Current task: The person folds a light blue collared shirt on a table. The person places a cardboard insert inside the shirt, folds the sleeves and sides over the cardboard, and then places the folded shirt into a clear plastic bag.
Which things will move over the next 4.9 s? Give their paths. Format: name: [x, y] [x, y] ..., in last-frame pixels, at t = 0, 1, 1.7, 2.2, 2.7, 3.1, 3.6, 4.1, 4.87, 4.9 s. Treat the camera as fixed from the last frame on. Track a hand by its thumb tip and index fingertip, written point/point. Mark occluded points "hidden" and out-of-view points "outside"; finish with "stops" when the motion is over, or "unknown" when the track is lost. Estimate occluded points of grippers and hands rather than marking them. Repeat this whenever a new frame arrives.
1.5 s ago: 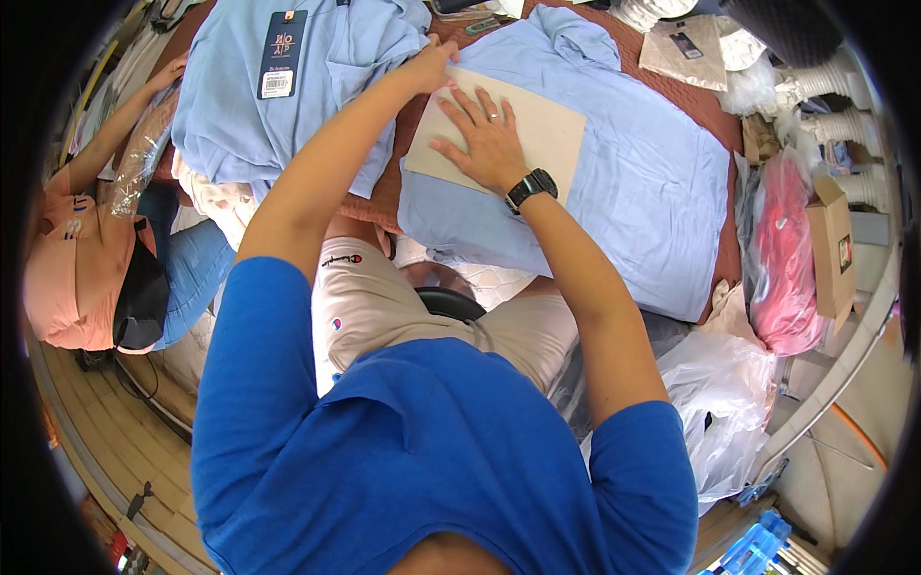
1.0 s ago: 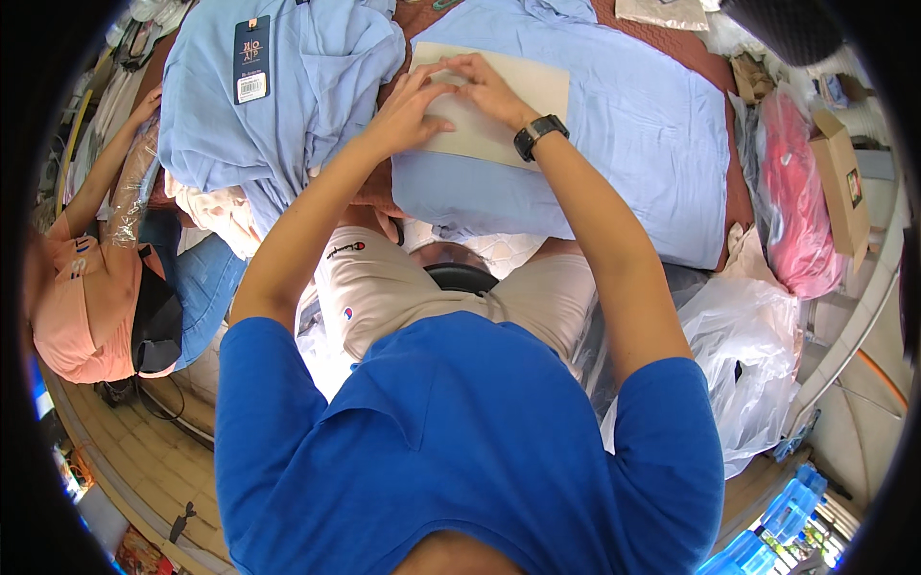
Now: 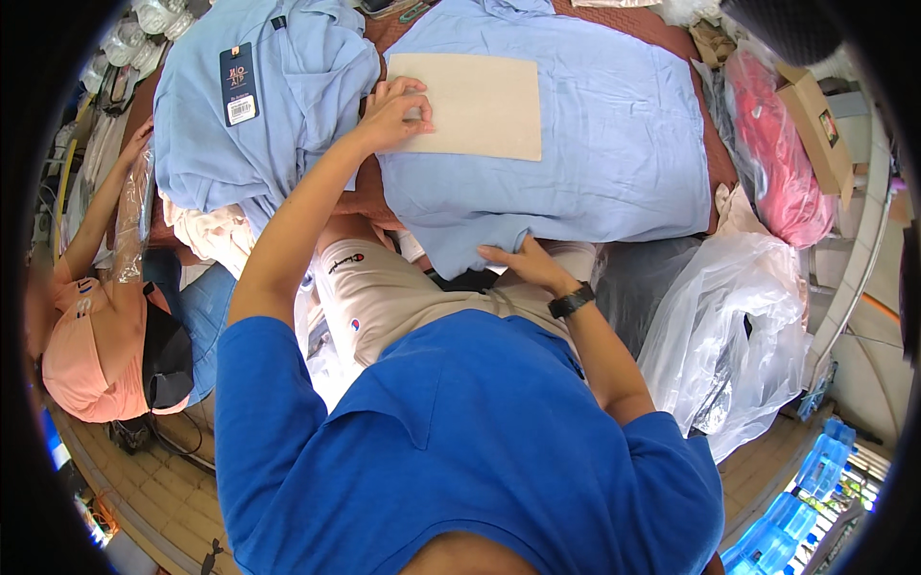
light blue shirt with hang tag: [547, 137] [550, 105] [565, 103] [563, 97] [568, 107] [552, 101] [561, 98] [553, 103] [545, 94] [545, 94]
left hand: [429, 131]/[424, 120] [425, 119]/[423, 105] [417, 122]/[420, 100] [408, 123]/[414, 102] [405, 123]/[417, 98] [403, 111]/[410, 91] [421, 108]/[421, 88] [419, 110]/[424, 89] [415, 119]/[419, 109] [415, 118]/[417, 108]
right hand: [483, 249]/[482, 238] [604, 199]/[622, 193] [661, 234]/[670, 233] [684, 176]/[695, 176] [708, 184]/[715, 187] [676, 134]/[683, 127] [469, 135]/[460, 118] [695, 67]/[693, 49] [621, 102]/[618, 92] [604, 81]/[601, 69]

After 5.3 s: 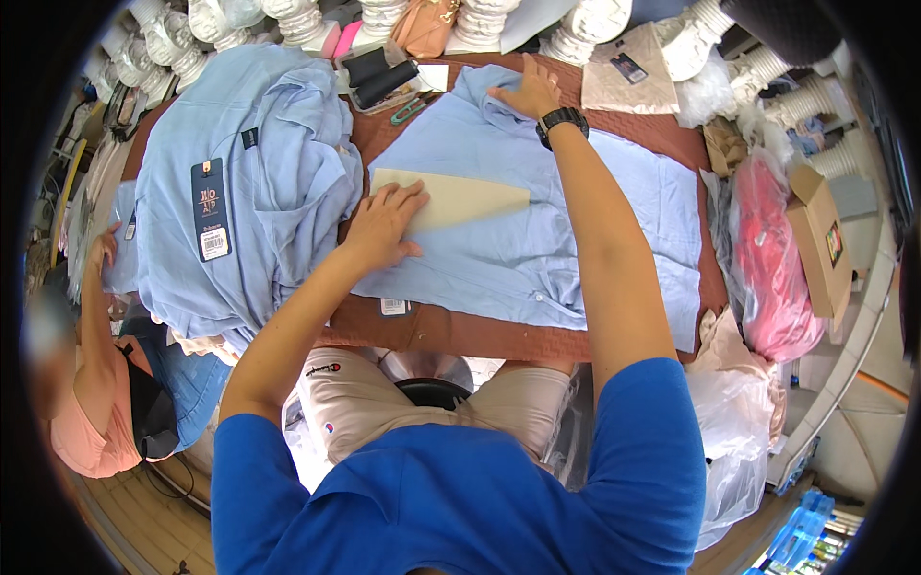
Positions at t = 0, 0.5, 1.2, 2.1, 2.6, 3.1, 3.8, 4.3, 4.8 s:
light blue shirt with hang tag: [535, 216] [534, 211] [539, 255] [545, 260] [538, 257] [520, 265] [516, 259] [519, 253] [525, 259]
left hand: [413, 249]/[426, 194] [419, 250]/[431, 194] [398, 242]/[411, 202] [407, 235]/[416, 196] [398, 240]/[411, 203] [398, 227]/[410, 204] [384, 151]/[388, 144] [403, 157]/[398, 154] [430, 189]/[430, 162]
right hand: [495, 91]/[525, 60] [587, 49]/[588, 34] [645, 203]/[635, 187] [697, 314]/[702, 307] [698, 255]/[705, 256] [492, 248]/[487, 223] [461, 186]/[463, 168] [466, 177]/[472, 170] [463, 171]/[483, 166]

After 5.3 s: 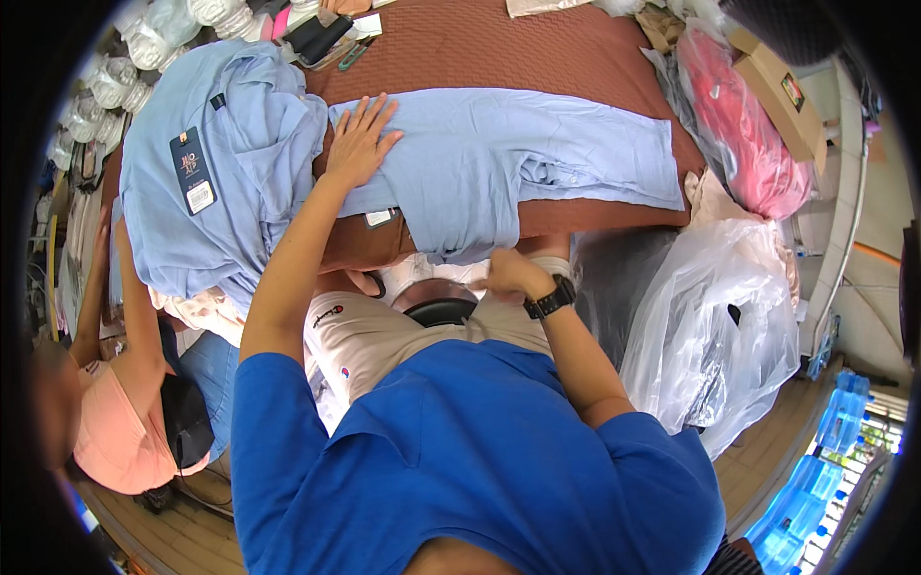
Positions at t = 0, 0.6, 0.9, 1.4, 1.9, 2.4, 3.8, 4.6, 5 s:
light blue shirt with hang tag: [489, 155] [491, 160] [498, 146] [506, 149] [505, 146] [518, 148] [500, 147] [484, 154] [493, 151]
left hand: [398, 135]/[396, 102] [403, 126]/[408, 138] [408, 114]/[404, 136] [412, 145]/[403, 137] [412, 126]/[403, 126] [399, 136]/[401, 122] [585, 128]/[554, 76] [540, 106]/[542, 87] [591, 153]/[594, 125]
right hand: [476, 290]/[495, 282] [490, 258]/[473, 248] [570, 203]/[552, 206] [600, 96]/[610, 93] [617, 134]/[628, 128] [580, 112]/[606, 103] [620, 126]/[615, 122] [585, 110]/[586, 103] [590, 108]/[595, 98]

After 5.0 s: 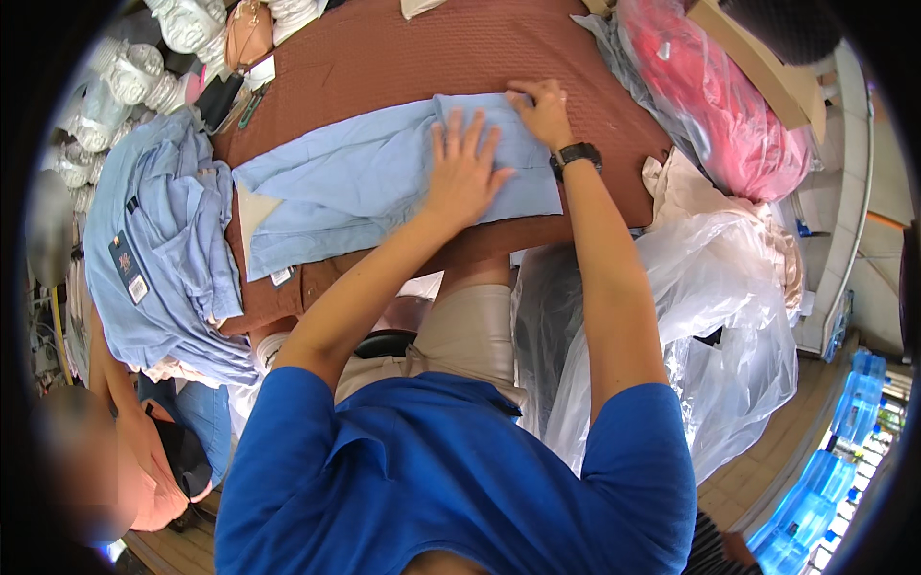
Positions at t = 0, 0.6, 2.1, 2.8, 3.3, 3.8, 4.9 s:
light blue shirt with hang tag: [400, 175] [388, 172] [315, 201] [321, 132] [353, 144] [349, 150] [334, 156]
left hand: [501, 160]/[497, 126] [561, 182]/[544, 170] [269, 253]/[255, 251] [256, 194]/[255, 183] [283, 131]/[291, 147] [296, 102]/[290, 106] [302, 231]/[298, 223]
right hand: [510, 100]/[517, 86] [523, 78]/[521, 70] [247, 165]/[254, 151] [407, 167]/[398, 155] [437, 99]/[436, 101] [377, 95]/[399, 85] [405, 191]/[400, 165]

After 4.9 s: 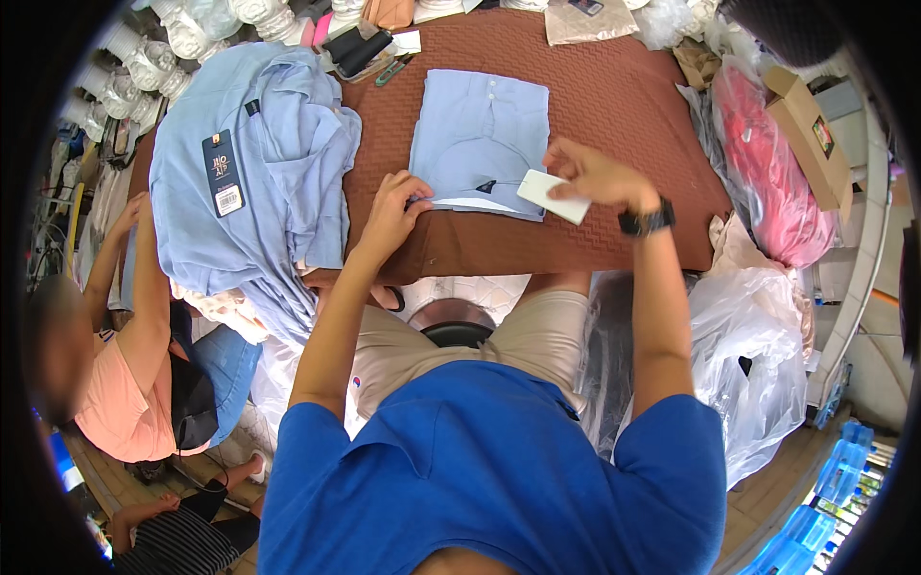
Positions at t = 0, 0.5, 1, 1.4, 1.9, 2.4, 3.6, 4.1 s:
left hand: [428, 203]/[428, 194] [418, 190]/[409, 189] [441, 114]/[427, 127] [431, 114]/[421, 121] [436, 115]/[434, 121] [427, 125]/[410, 129] [424, 186]/[406, 179] [451, 83]/[437, 93]
right hand: [553, 194]/[547, 171] [545, 163]/[555, 167] [535, 141]/[540, 140] [548, 145]/[544, 137] [544, 144]/[539, 137] [532, 130]/[540, 136] [541, 192]/[558, 199] [534, 113]/[546, 109]

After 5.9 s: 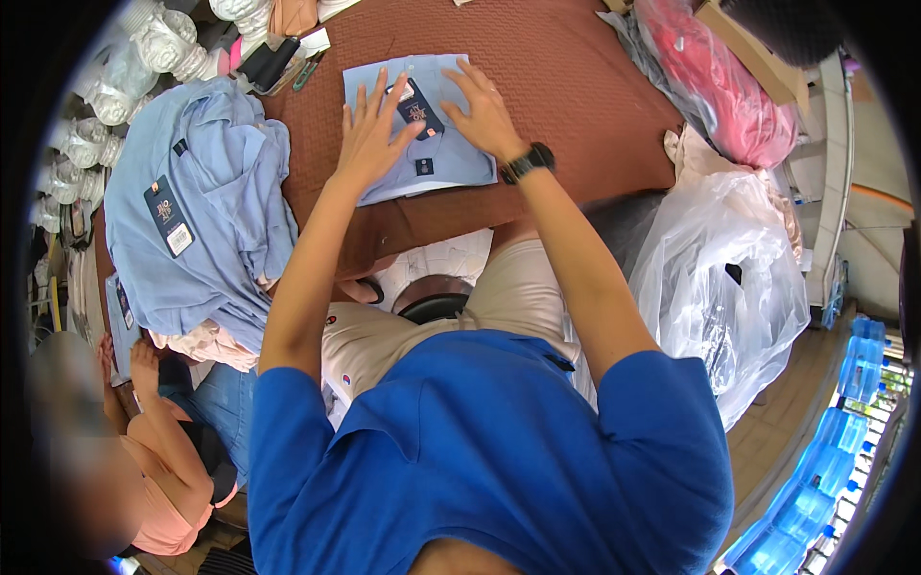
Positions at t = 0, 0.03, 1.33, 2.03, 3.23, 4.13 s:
clear plastic bag: hidden hidden hidden [718, 345] [387, 32] [371, 102]
left hand: [411, 140]/[401, 97] [405, 155]/[395, 108] [425, 190]/[428, 168] unknown
right hand: [445, 120]/[443, 90] [450, 134]/[444, 105] [479, 189]/[475, 177] [708, 329]/[729, 327] [379, 60]/[372, 50] [492, 176]/[506, 176]

